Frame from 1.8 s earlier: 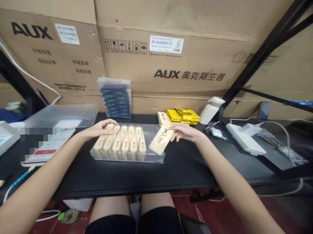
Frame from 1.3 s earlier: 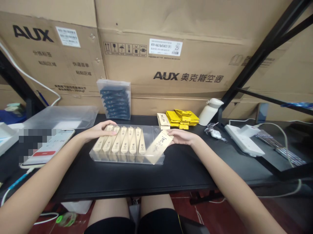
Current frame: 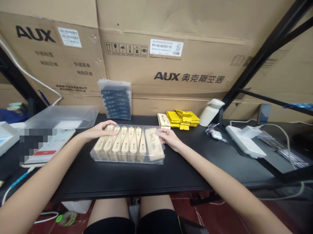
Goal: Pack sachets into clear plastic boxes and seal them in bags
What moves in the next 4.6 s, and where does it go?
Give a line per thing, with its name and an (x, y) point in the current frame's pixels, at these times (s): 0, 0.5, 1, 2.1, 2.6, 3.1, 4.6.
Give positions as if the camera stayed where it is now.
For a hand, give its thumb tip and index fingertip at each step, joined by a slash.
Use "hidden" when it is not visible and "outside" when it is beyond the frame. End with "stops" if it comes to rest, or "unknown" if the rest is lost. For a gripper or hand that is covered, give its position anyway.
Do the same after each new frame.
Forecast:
beige tea sachet: (155, 144) (145, 140) stops
beige tea sachet: (164, 120) (164, 120) (164, 120) (175, 118) (174, 123) (164, 140) (163, 148)
right hand: (155, 132)/(156, 133) (155, 141)/(148, 138) (160, 136)/(156, 137) (182, 117)/(181, 114) (184, 116)/(185, 115) (168, 127)/(167, 127) (162, 137)/(161, 135)

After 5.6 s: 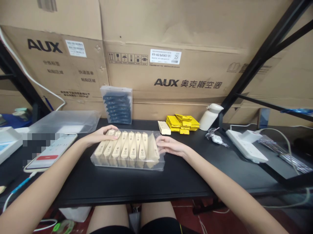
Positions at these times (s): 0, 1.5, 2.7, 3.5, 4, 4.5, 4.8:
beige tea sachet: (164, 128) (164, 137) (169, 126) (182, 154) (164, 150) (155, 147) (151, 145)
right hand: (158, 144)/(156, 143) (163, 136)/(163, 131) (172, 132)/(170, 123) (173, 146)/(165, 143) (159, 141)/(160, 138) (160, 141)/(156, 138) (160, 143)/(162, 145)

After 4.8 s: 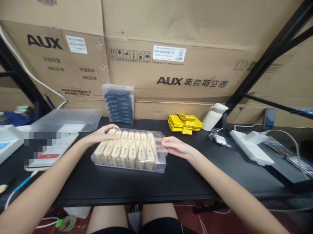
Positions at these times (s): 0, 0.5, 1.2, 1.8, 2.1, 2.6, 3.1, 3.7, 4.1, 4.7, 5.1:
clear plastic box of beige sachets: (129, 150) (130, 149) (140, 126) (160, 129) (160, 121) (156, 122) (159, 122) stops
left hand: (120, 136)/(120, 130) (121, 136)/(120, 130) (131, 146)/(121, 121) (156, 119)/(154, 115) (147, 103)/(148, 95) (150, 110)/(157, 107) (151, 112)/(163, 103) (151, 116)/(166, 107) (151, 117)/(159, 99) (154, 117)/(166, 102) (155, 117)/(171, 106)
right hand: (162, 144)/(164, 146) (154, 150)/(161, 150) (145, 112)/(150, 110) (177, 126)/(176, 121) (173, 116)/(170, 110) (165, 121)/(159, 116) (164, 123)/(163, 113) (162, 119)/(165, 112) (159, 120)/(165, 111) (168, 119)/(168, 113) (174, 113)/(169, 111)

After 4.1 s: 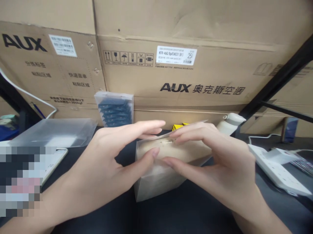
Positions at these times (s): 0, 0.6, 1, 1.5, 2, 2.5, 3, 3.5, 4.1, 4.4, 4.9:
left hand: (153, 151)/(166, 126) (158, 153)/(176, 129) (160, 156)/(184, 138) (154, 152)/(165, 115) (163, 161)/(185, 139) (157, 159)/(176, 138) (160, 156)/(179, 141) (165, 164)/(177, 141) (161, 167)/(172, 144) (164, 170)/(175, 145) (163, 164)/(178, 149)
right hand: (166, 158)/(174, 146) (180, 159)/(180, 152) (190, 150)/(182, 150) (174, 174)/(168, 153) (183, 167)/(174, 156) (177, 159)/(173, 153) (176, 159)/(175, 152) (178, 161)/(180, 153) (186, 155)/(193, 158) (181, 164)/(175, 158) (174, 156)/(173, 147)

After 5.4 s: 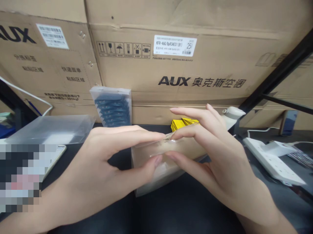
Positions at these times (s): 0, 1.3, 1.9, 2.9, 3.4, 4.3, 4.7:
clear plastic box of beige sachets: (165, 162) (166, 158) (165, 157) (162, 164) (163, 165) (159, 163) (159, 163)
left hand: (156, 160)/(169, 139) (144, 140)/(165, 132) (145, 141)/(163, 134) unknown
right hand: (171, 151)/(172, 142) (199, 151)/(184, 130) (201, 156)/(182, 125) (177, 159)/(179, 159) (179, 158)/(186, 164) (169, 159)/(174, 151) (168, 156)/(178, 152)

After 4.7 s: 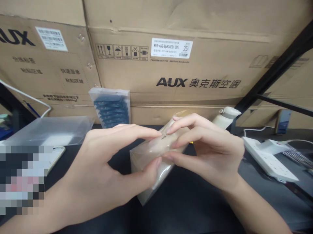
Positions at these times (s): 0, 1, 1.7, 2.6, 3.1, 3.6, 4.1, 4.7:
clear plastic box of beige sachets: (156, 161) (155, 163) (155, 163) (153, 159) (153, 161) (151, 163) (150, 168) (148, 176)
left hand: (155, 156)/(161, 138) (151, 150)/(158, 136) (146, 150)/(157, 134) (148, 178)/(174, 139) (143, 182)/(177, 134) (138, 189)/(167, 134) (126, 191)/(167, 144) (118, 218)/(169, 156)
right hand: (165, 155)/(174, 151) (171, 148)/(164, 156) (172, 151)/(161, 155) (182, 135)/(179, 116) (180, 135)/(176, 119) (176, 140)/(167, 119) (182, 147)/(185, 145) (184, 155)/(180, 152)

